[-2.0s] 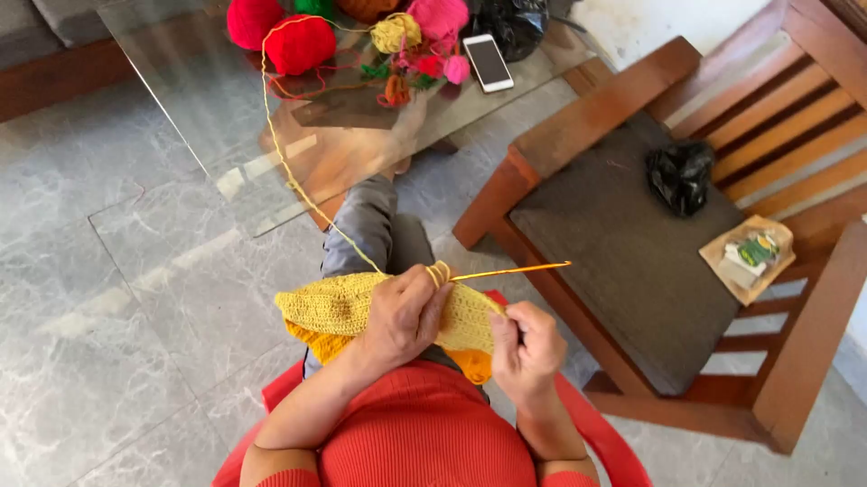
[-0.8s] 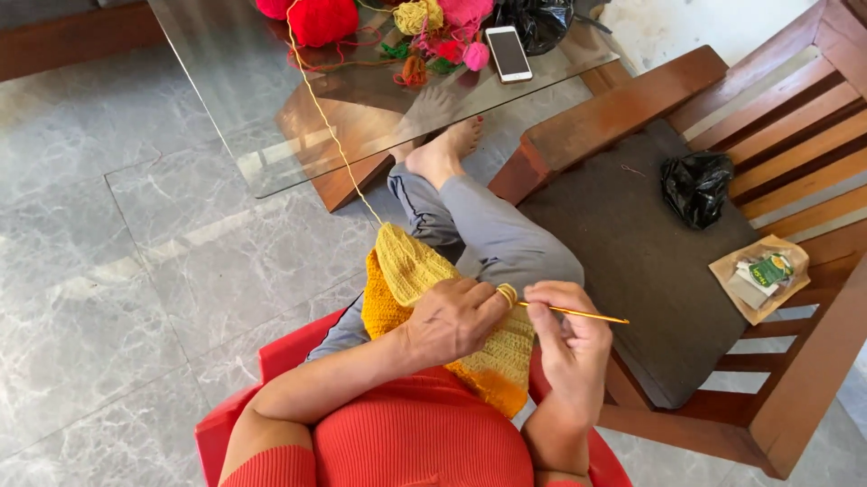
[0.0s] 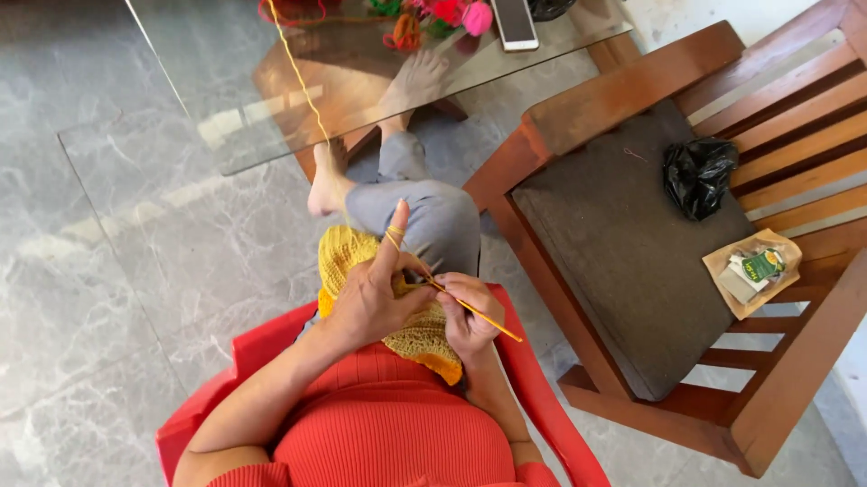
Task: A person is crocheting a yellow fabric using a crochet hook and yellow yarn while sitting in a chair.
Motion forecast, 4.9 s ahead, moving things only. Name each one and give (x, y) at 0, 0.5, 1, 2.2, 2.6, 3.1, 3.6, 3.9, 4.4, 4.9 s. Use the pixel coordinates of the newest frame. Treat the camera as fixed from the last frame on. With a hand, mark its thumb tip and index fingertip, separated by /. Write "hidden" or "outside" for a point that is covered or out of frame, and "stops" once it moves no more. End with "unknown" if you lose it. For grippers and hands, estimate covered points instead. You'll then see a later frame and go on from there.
orange crochet hook: (473, 310) (466, 315) (491, 288) (470, 305) (487, 290) (495, 295) (494, 297) (486, 324) (493, 331) (482, 333)
left hand: (433, 295)/(401, 205) (441, 292)/(417, 215) (427, 305)/(424, 213) (439, 287)/(399, 208) (447, 295)/(421, 206) (433, 301)/(430, 216) (426, 299)/(442, 231) (427, 291)/(442, 231) (451, 314)/(430, 221) (461, 319)/(438, 227)
right hand: (438, 291)/(448, 288) (448, 290)/(448, 283) (475, 287)/(466, 285) (449, 282)/(451, 274) (488, 288)/(478, 283) (486, 294)/(473, 293) (478, 292)/(465, 291) (459, 300)/(453, 293) (471, 314)/(469, 309) (466, 315)/(464, 309)

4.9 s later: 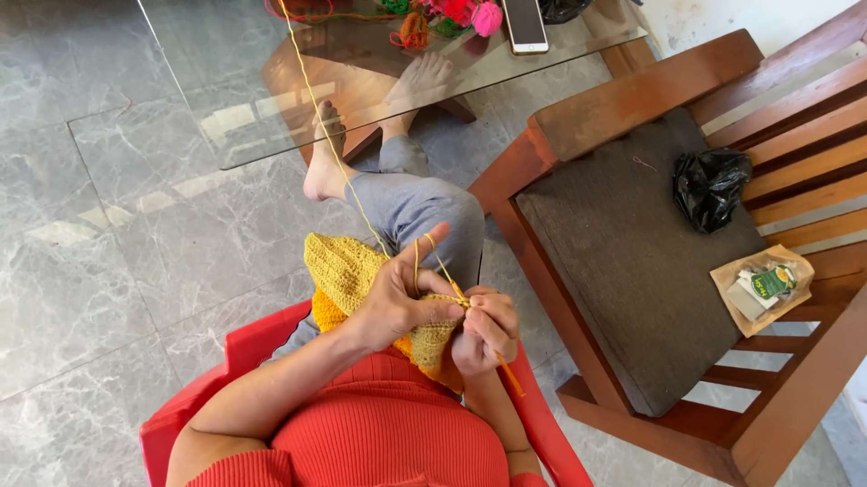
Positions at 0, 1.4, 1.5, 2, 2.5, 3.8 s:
orange crochet hook: (488, 338) (503, 323) (497, 320) (488, 325) (493, 320) (522, 340)
left hand: (466, 323)/(448, 226) (465, 311)/(457, 230) (467, 309)/(460, 231) (463, 316)/(445, 216) (462, 316)/(444, 221) (453, 308)/(468, 253)
right hand: (473, 319)/(470, 312) (481, 305)/(479, 294) (474, 301)/(474, 293) (468, 308)/(464, 298) (475, 300)/(472, 289) (515, 333)/(502, 328)

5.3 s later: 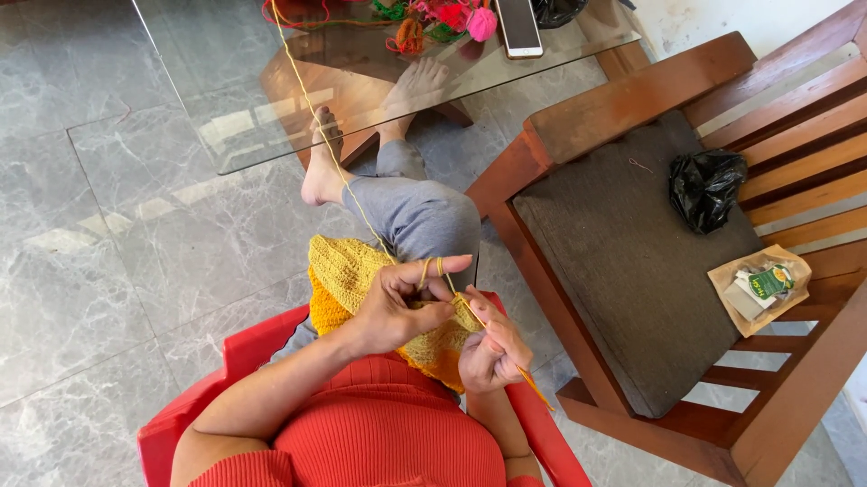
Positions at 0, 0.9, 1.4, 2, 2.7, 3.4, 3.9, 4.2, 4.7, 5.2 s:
orange crochet hook: (504, 352) (488, 346) (485, 331) (489, 326) (520, 352) (521, 334) (518, 351) (523, 332) (489, 331) (517, 297)
left hand: (457, 313)/(466, 264) (461, 312)/(469, 262) (462, 307)/(462, 246) (465, 305)/(458, 235) (451, 302)/(458, 253) (437, 325)/(473, 273) (430, 322)/(465, 271) (454, 329)/(470, 256) (479, 309)/(460, 229) (464, 326)/(472, 247)
right hand: (501, 347)/(494, 332) (479, 347)/(476, 329) (474, 323)/(474, 309) (480, 326)/(472, 309) (520, 353)/(509, 337) (528, 336)/(506, 332) (510, 343)/(496, 337) (525, 329)/(508, 323) (478, 316)/(475, 303) (532, 293)/(514, 291)

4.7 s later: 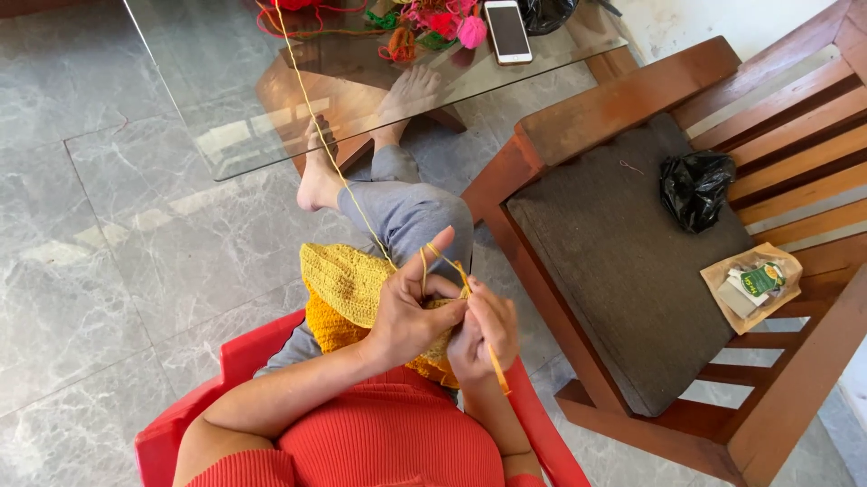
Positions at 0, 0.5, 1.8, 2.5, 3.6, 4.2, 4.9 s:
orange crochet hook: (484, 329) (511, 296) (516, 331) (515, 343) (492, 306) (438, 330) (436, 331)
yellow and orange crocheted fabric: (375, 310) (394, 311) (389, 303) (390, 310) (384, 308) (369, 365) (357, 365)
left hand: (473, 307)/(453, 230) (458, 325)/(464, 247) (450, 295)/(475, 267) (463, 310)/(461, 237) (450, 310)/(449, 245) (333, 321)/(244, 221) (339, 304)/(334, 318)
right hand: (472, 314)/(469, 301) (525, 291)/(508, 290) (498, 310)/(485, 304) (512, 343)/(503, 327) (482, 296)/(468, 293) (438, 328)/(419, 334) (441, 324)/(425, 327)

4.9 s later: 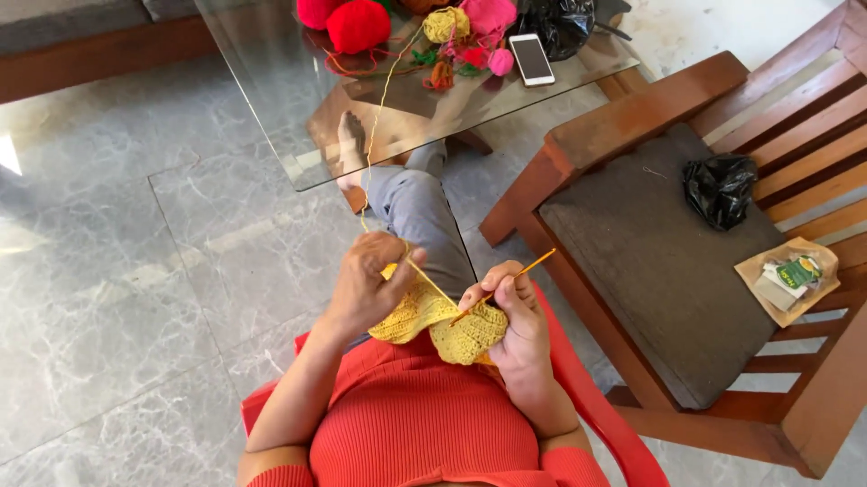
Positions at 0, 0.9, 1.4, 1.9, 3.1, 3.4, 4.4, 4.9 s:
orange crochet hook: (503, 287) (466, 308) (506, 326) (517, 288) (481, 297) (487, 314) (510, 322) (517, 302)
yellow and orange crocheted fabric: (433, 318) (396, 299) (402, 300) stops
left hand: (422, 259)/(416, 273) (451, 286)/(416, 217) (452, 292)/(448, 232) (442, 294)/(450, 247) (456, 281)/(441, 226) (452, 286)/(443, 240) (432, 295)/(428, 268) (435, 296)/(436, 263)
right hand: (507, 279)/(491, 285) (446, 292)/(446, 288) (491, 314)/(486, 305) (516, 286)/(501, 289) (463, 288)/(460, 279) (474, 310)/(470, 293) (496, 320)/(484, 308) (517, 303)/(497, 297)

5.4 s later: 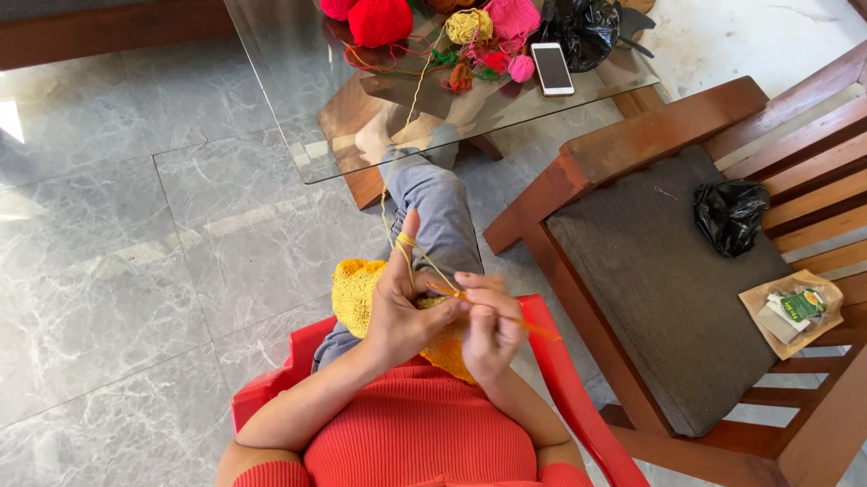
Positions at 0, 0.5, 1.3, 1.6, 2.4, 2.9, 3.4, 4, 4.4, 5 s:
orange crochet hook: (496, 311) (522, 291) (515, 294) (514, 292) (520, 331) (480, 325) (523, 331) (480, 311) (485, 318) (521, 327)
yellow and orange crocheted fabric: (401, 315) (419, 303) (417, 316) (420, 317) (415, 313) (394, 306) (413, 314) (403, 311) (404, 308) (409, 315)
left hand: (470, 306)/(410, 218) (431, 289)/(432, 210) (461, 323)/(430, 210) (457, 327)/(431, 212) (454, 307)/(438, 220) (463, 305)/(422, 214) (454, 303)/(431, 215) (464, 300)/(439, 222) (461, 310)/(439, 220) (447, 312)/(462, 251)
right hand: (486, 301)/(472, 300) (507, 280)/(492, 278) (520, 290)/(499, 295) (523, 289)/(506, 293) (490, 316)/(482, 312) (462, 316)/(467, 304) (510, 314)/(497, 315) (463, 293)/(464, 283) (472, 313)/(465, 298) (510, 313)/(494, 318)

